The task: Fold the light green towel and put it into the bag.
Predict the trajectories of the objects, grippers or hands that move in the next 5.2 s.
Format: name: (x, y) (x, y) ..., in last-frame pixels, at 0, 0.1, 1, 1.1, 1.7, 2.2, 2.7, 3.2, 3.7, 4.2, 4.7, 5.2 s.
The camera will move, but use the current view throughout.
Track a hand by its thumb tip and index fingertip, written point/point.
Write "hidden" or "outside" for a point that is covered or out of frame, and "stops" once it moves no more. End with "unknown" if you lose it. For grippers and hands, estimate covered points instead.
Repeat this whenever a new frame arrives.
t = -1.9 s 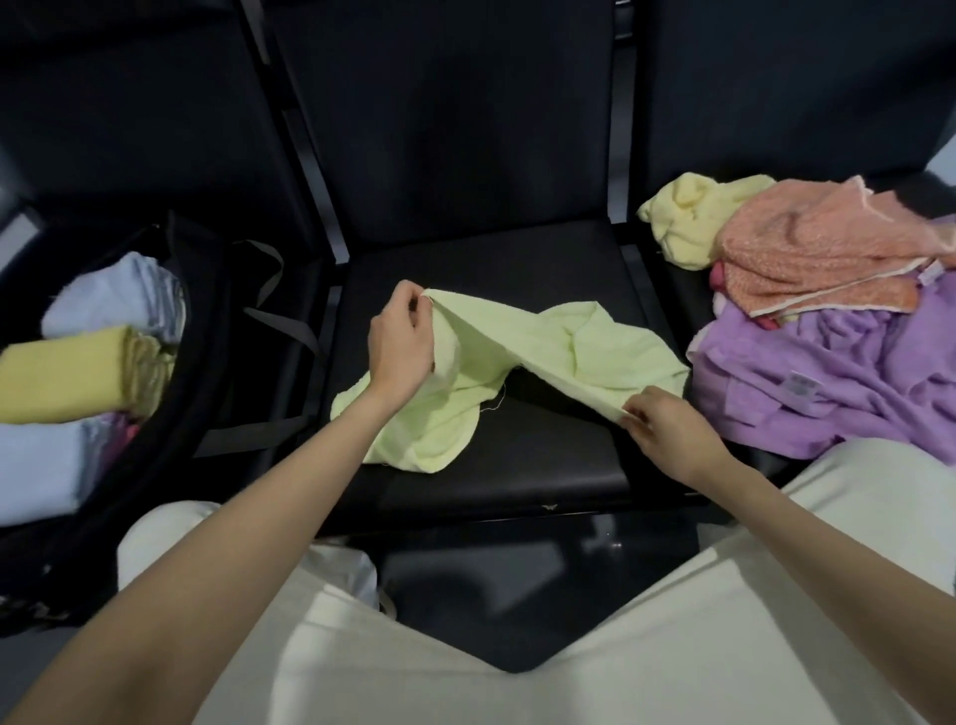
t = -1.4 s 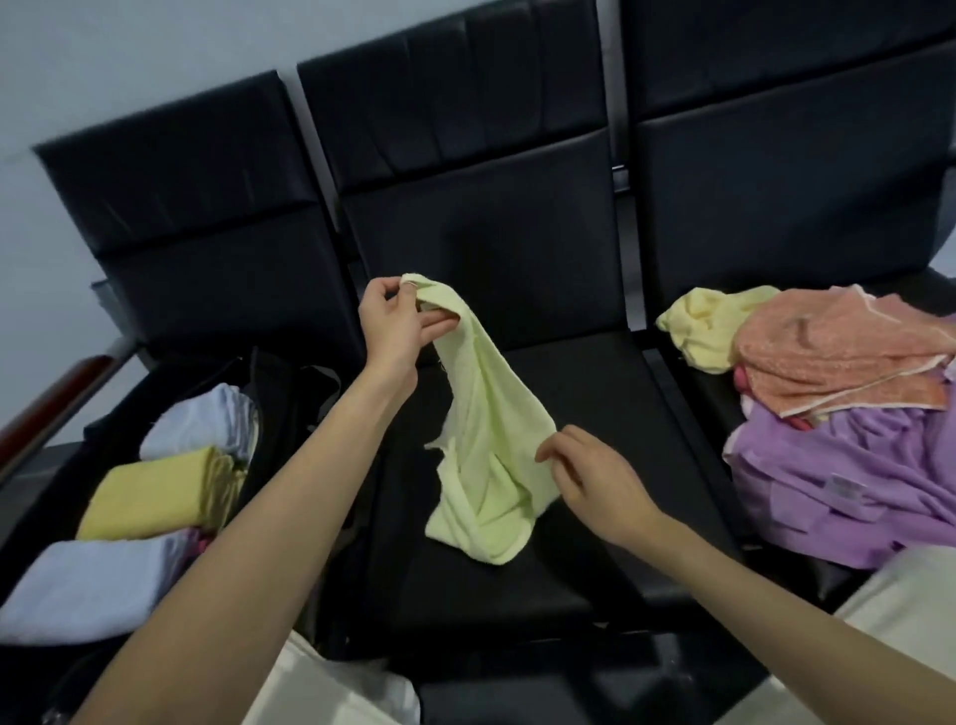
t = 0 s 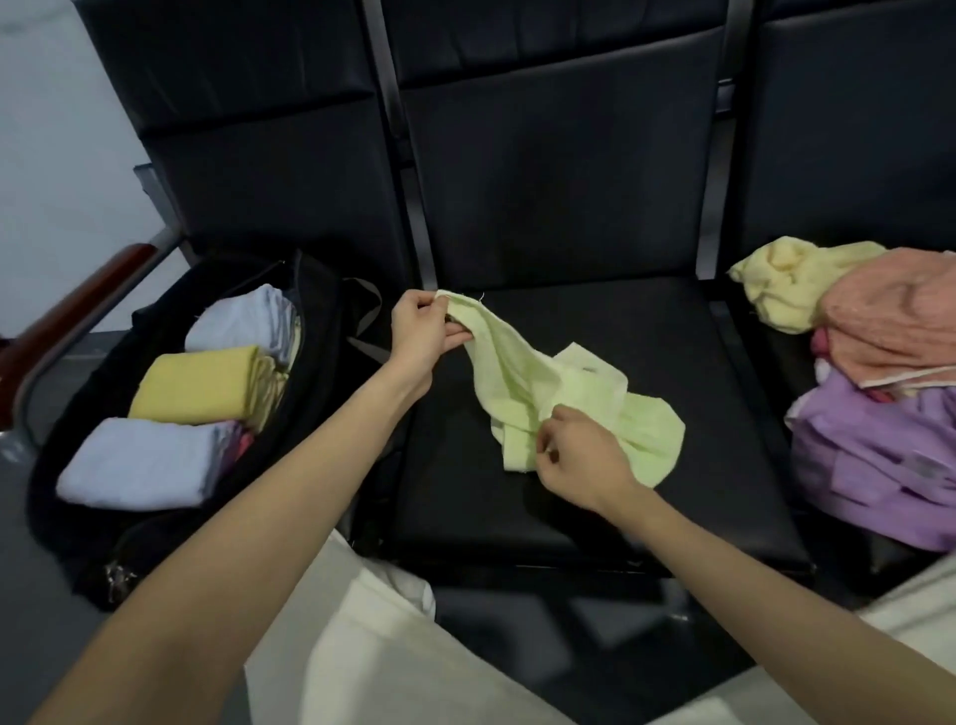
light green towel: (560, 392) (561, 399) (527, 394) (529, 400) (523, 399) (549, 359) (560, 288) (562, 371) (559, 437) (557, 430) (562, 436) (562, 435)
left hand: (440, 299)/(447, 300) (438, 309)/(444, 309) (407, 301)/(417, 300) (417, 304)/(427, 304) (345, 320)/(355, 315) (314, 236)/(328, 231) (337, 137)/(359, 143) (389, 377)/(404, 376) (418, 499)/(420, 511) (472, 353)/(455, 350) (520, 380)/(506, 384) (509, 362)/(507, 357)
right hand: (542, 447)/(546, 449) (515, 459)/(532, 463) (651, 384)/(666, 389) (666, 384)/(679, 390) (682, 356)/(673, 346) (790, 254)/(780, 229) (775, 150)/(763, 138) (718, 407)/(711, 394) (681, 506)/(680, 503) (611, 423)/(611, 403) (599, 394)/(606, 391) (598, 398)/(606, 393)

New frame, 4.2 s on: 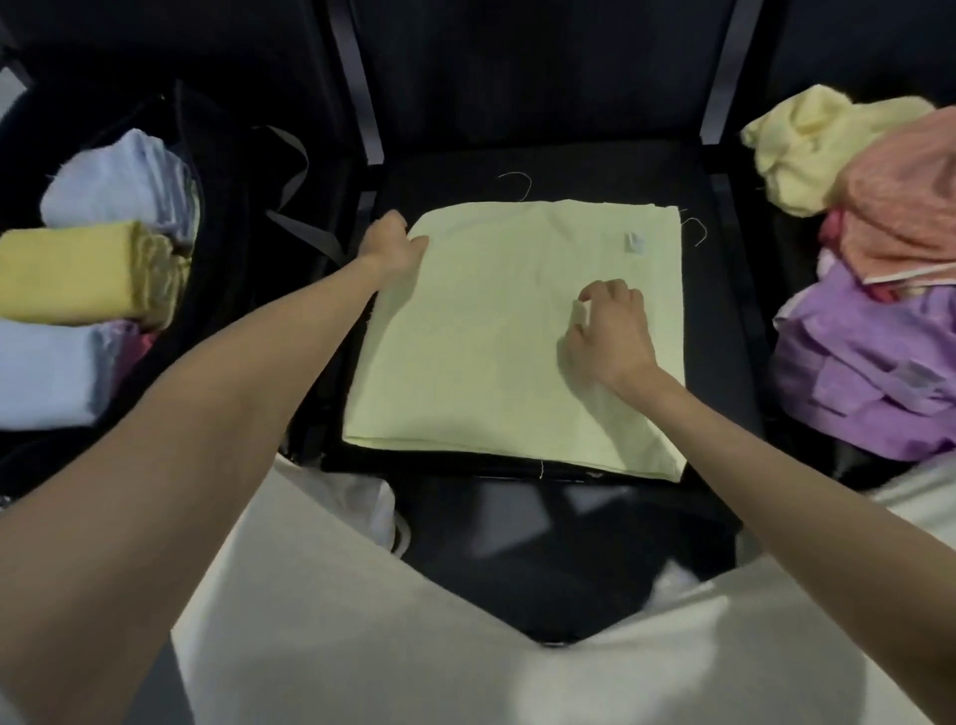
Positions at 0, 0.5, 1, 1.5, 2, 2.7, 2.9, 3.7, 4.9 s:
light green towel: (523, 332) (529, 338) (529, 337) (524, 331) (520, 326) (527, 319) (525, 319) (554, 318) (469, 316)
left hand: (425, 236)/(405, 232) (482, 273)/(466, 277) (470, 248)/(467, 243) (407, 190)/(402, 176) (578, 381)/(581, 359) (677, 471)/(660, 424) (671, 451)/(662, 428) (679, 450)/(681, 442) (394, 372)/(373, 394)
right hand: (585, 325)/(587, 302) (574, 290)/(582, 286) (572, 294)/(582, 288) (562, 288)/(576, 278) (654, 228)/(665, 233) (672, 219)/(710, 210) (672, 222)/(698, 220) (700, 210)/(722, 224) (488, 282)/(487, 268)

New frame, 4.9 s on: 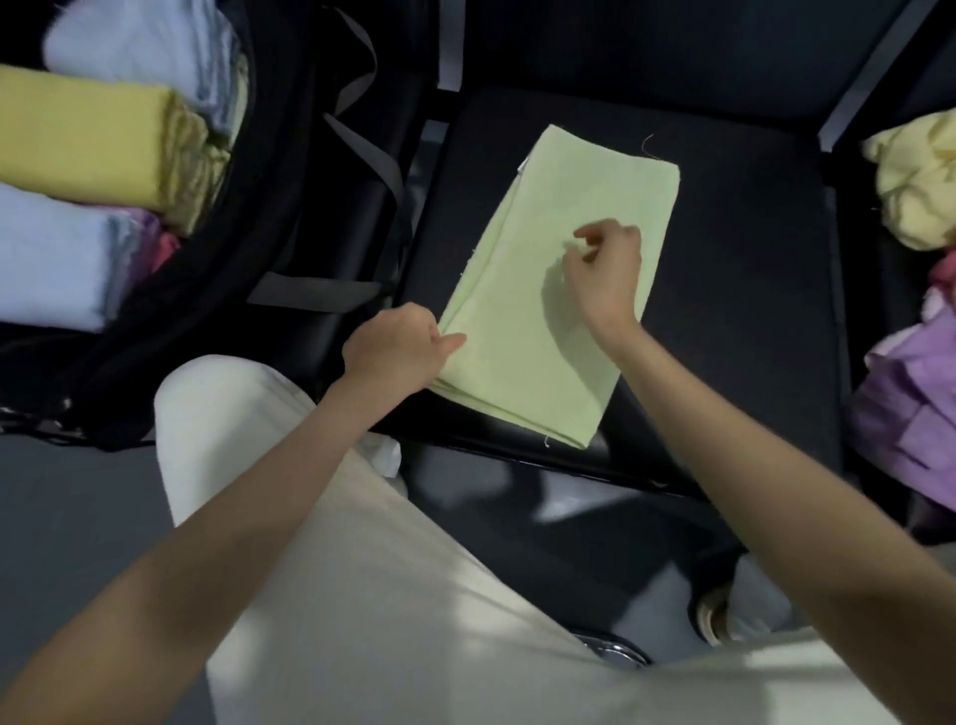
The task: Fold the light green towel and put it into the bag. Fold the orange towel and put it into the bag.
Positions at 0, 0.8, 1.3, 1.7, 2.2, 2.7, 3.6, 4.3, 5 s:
light green towel: (553, 287) (579, 362) (579, 319) (575, 316) (583, 339) (579, 351) (427, 273) (67, 86) (62, 117)
left hand: (459, 334)/(430, 354) (497, 456)/(469, 440) (506, 320)/(498, 324) (504, 397)/(512, 361) (509, 401)/(498, 392) (523, 308)/(512, 281) (351, 238)/(323, 231) outside (166, 48)/outside
right hand: (578, 253)/(577, 236) (647, 477)/(673, 469) (644, 341)/(646, 341) (640, 417)/(626, 364) (658, 416)/(657, 412) (668, 333)/(677, 323) (502, 269)/(521, 275) (117, 88)/(147, 67) (322, 126)/(346, 39)

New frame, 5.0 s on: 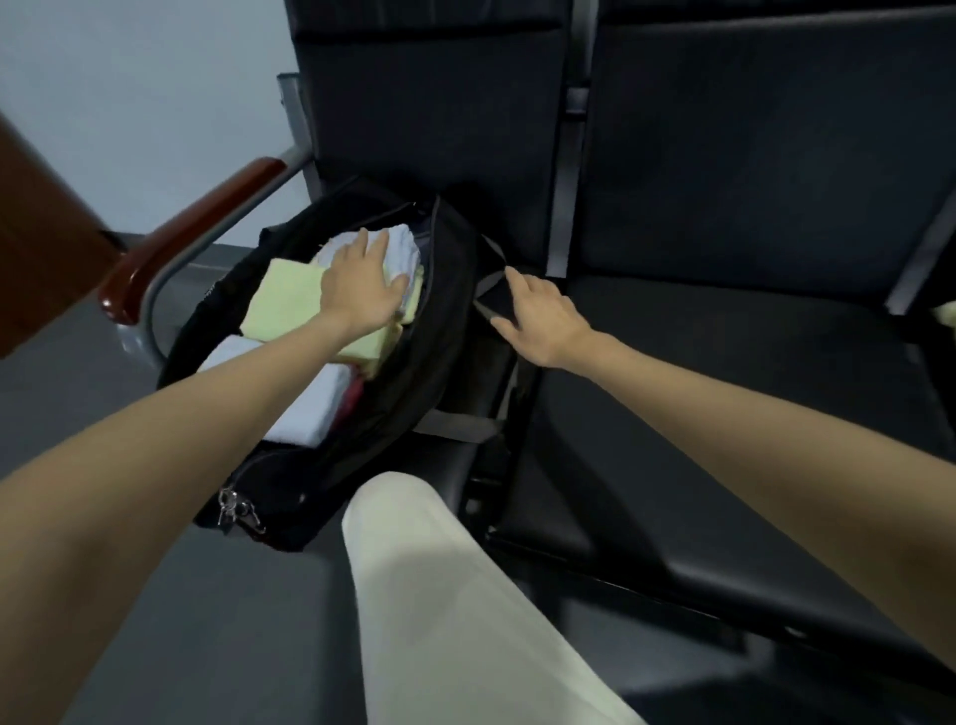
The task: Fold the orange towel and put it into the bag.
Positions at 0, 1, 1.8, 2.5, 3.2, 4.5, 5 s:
orange patterned towel: outside outside outside (782, 431) (773, 430) (653, 465) (660, 455)
left hand: (402, 272)/(378, 228) outside outside (639, 416)/(639, 432) (726, 378)/(740, 372) (876, 428)/(880, 428) (877, 481)/(887, 477)
right hand: (493, 314)/(511, 263) outside outside (874, 556)/(856, 543) (934, 550)/(926, 546) (883, 550)/(903, 556) (909, 528)/outside

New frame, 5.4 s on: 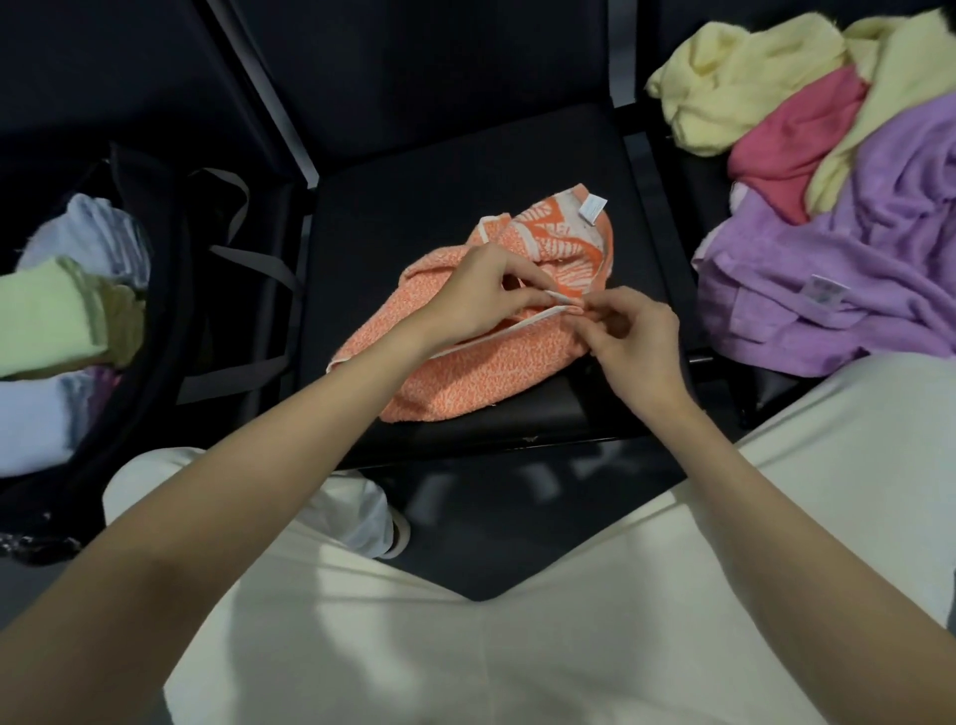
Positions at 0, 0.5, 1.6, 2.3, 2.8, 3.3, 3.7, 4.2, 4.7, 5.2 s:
orange patterned towel: (481, 326) (478, 316) (387, 282) (328, 235) (350, 49) (426, 300) (419, 306) (424, 296) (445, 334) (451, 334)
left hand: (552, 298)/(560, 292) (368, 369)/(372, 362) (148, 213)/(153, 195) outside outside (292, 386)/(304, 394) (385, 412)/(390, 396) (515, 380)/(519, 363) (520, 418)/(512, 417) (494, 430)/(499, 433)
right hand: (564, 317)/(571, 301) (561, 317)/(564, 305) (598, 153)/(595, 136) outside outside (550, 366)/(548, 368) (546, 388)/(547, 377) (600, 359)/(594, 343) (595, 262)/(604, 277) (568, 188)/(576, 187)

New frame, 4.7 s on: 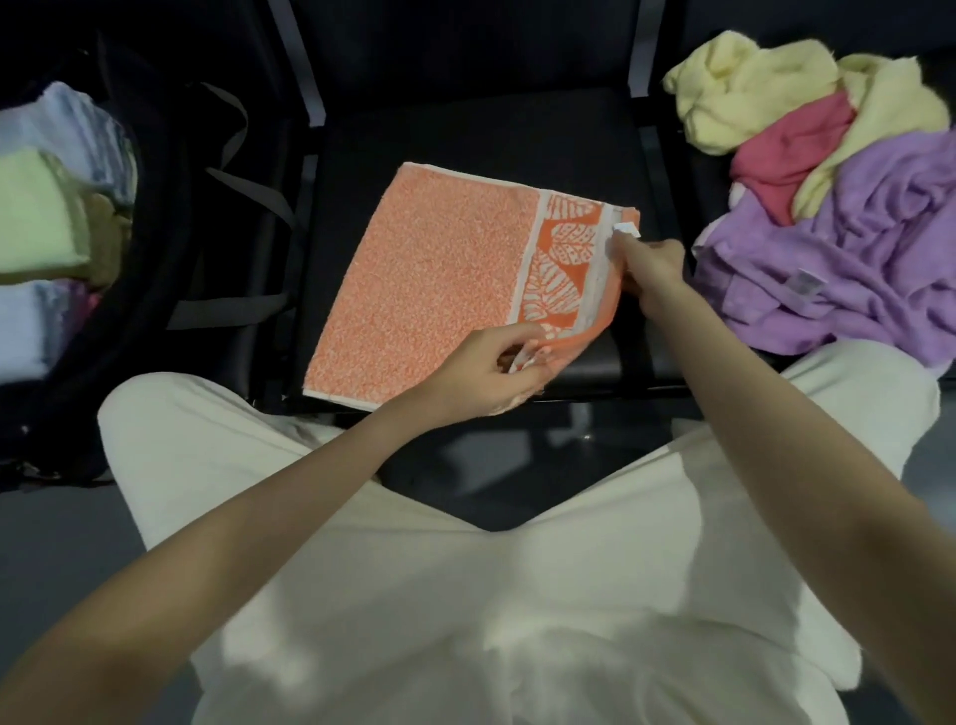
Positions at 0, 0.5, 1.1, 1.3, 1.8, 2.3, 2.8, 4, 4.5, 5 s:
orange patterned towel: (471, 284) (484, 282) (455, 288) (456, 292) (452, 293) (460, 307) (457, 286) (468, 271) (463, 329) (468, 322)
left hand: (548, 365)/(537, 366) (523, 374)/(529, 376) (394, 365)/(388, 379) (380, 371)/(360, 387) (388, 356)/(352, 359) (398, 389)/(379, 396) (386, 323)/(389, 325) (403, 345)/(411, 327) (401, 303)/(389, 284) (423, 310)/(374, 258)
right hand: (613, 235)/(619, 250) (608, 157)/(617, 157) (431, 169)/(443, 182) (425, 202)/(438, 202) (512, 339)/(525, 339) (504, 397)/(540, 374) (516, 331)/(511, 341) (521, 349)/(515, 317) (527, 291)/(532, 321) (519, 304)/(540, 296)

